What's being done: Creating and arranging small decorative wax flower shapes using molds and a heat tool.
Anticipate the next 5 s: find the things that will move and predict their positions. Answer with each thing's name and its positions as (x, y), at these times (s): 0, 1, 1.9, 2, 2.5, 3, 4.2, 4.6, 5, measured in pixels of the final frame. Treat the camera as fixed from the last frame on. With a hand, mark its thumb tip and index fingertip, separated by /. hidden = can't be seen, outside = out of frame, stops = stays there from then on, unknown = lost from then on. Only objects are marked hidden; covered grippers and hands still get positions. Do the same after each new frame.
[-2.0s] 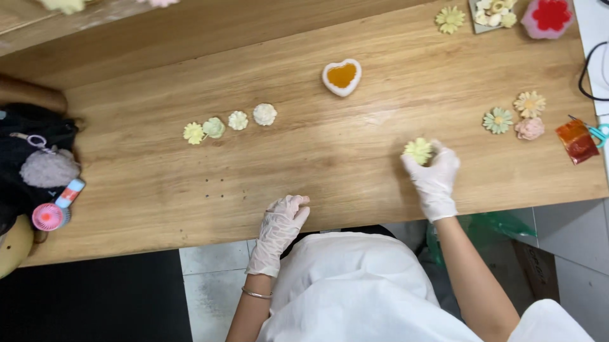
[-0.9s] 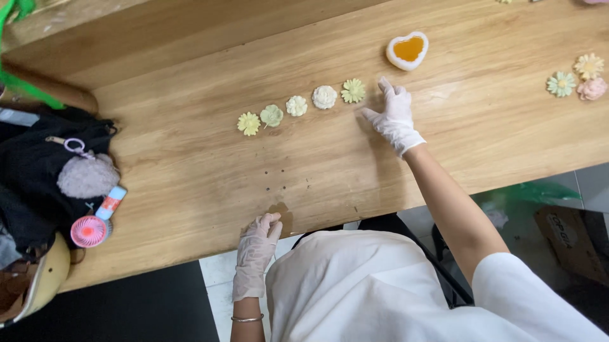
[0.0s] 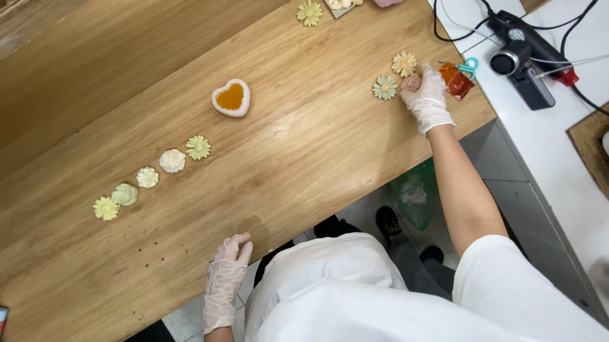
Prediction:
pale pink wax rose: (411, 84) (282, 197) (150, 237) (143, 240) (120, 248) (122, 230) stops
peach wax daisy: (404, 64) (410, 67) (285, 178) (249, 199) (155, 220) (140, 217) stops
sage green wax daisy with peach centre: (384, 87) (384, 87) (384, 87) (384, 87) (384, 87) (384, 87) (391, 79) (265, 156) (162, 200)
left hand: (249, 246)/(246, 237) (286, 197)/(278, 183) (174, 226)/(152, 224) (165, 229)/(142, 228) (149, 238)/(123, 238) (148, 258)/(93, 256) (200, 276)/(168, 271) (195, 268)/(167, 262) (167, 305)/(143, 303)
right hand: (401, 91)/(424, 65) (409, 78)/(417, 44) (284, 189)/(283, 161) (249, 211)/(246, 183) (164, 224)/(155, 214) (163, 225)/(159, 199) (378, 89)/(399, 68) (267, 165)/(270, 139) (172, 211)/(156, 188)

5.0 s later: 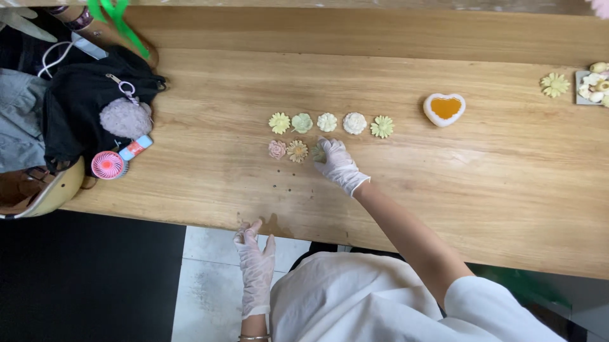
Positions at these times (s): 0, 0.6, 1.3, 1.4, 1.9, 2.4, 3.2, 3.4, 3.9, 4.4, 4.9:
sage green wax daisy with peach centre: (320, 153) (335, 148) stops
cream wax daisy: hidden hidden hidden outside hidden (444, 226) (361, 161) (364, 148) stops
lavender-white wax daisy: hidden outside outside outside outside (554, 194) (393, 162) (399, 158) (400, 152) stops
left hand: (272, 237)/(259, 222) (280, 178)/(281, 156) outside outside outside (439, 243)/(417, 197) (371, 176)/(356, 144) (350, 180)/(341, 147) (336, 176)/(335, 154) (340, 186)/(339, 158) (324, 184)/(312, 154)
right hand: (315, 166)/(319, 140) (379, 153)/(394, 134) outside outside unknown

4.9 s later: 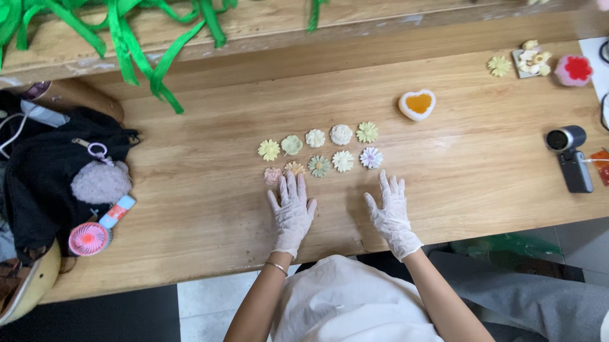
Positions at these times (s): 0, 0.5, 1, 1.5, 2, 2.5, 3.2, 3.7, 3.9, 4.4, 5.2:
yellow cupped wax flower: outside outside outside outside (604, 210) (282, 201) (282, 193) (291, 197) stops
bright pink cupped wax flower: outside outside outside outside outside (358, 203) (303, 193) (314, 195) (320, 195) stops
pale mint wax daisy: hidden outside outside outside outside outside outside outside outside outside (458, 154)
left hand: (315, 201)/(300, 175) (441, 166)/(455, 129) outside outside outside/(570, 162) (295, 205)/(264, 182) (295, 204)/(269, 174) (349, 197)/(356, 179) (447, 189)/(473, 183) outside (383, 264)/(365, 252)
right hand: (367, 199)/(383, 174) outside outside outside outside (351, 209)/(354, 189) (302, 208)/(301, 177) (425, 161)/(453, 129) (574, 118)/outside outside (465, 160)/(447, 146)

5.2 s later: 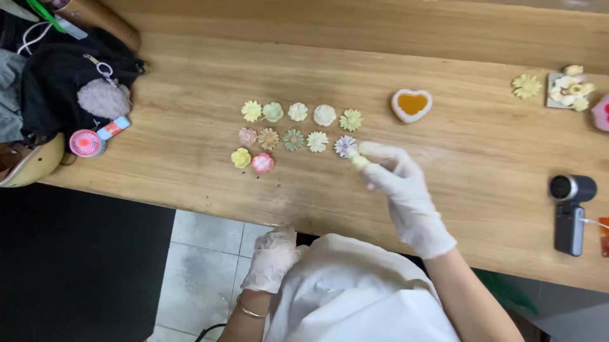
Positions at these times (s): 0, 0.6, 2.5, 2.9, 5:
pale mint wax daisy: (359, 160) (293, 177) (336, 139) stops
white ruffled wax flower: hidden hidden outside (362, 150) (338, 149)
left hand: (304, 248)/(297, 234) (262, 250)/(249, 230) (287, 241)/(277, 218) (290, 239)/(276, 219) unknown
right hand: (368, 167)/(366, 152) (288, 188)/(300, 170) outside (356, 159)/(365, 145) outside

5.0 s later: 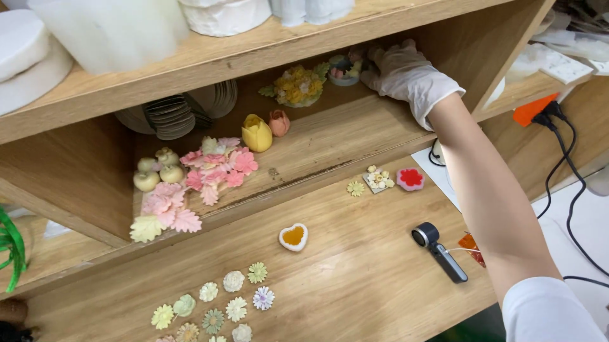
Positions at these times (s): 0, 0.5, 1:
blue-green wax flower piece: hidden (383, 107) (310, 338)
right hand: (362, 76)/(377, 51) (372, 132)/(379, 78) outside/(312, 327)

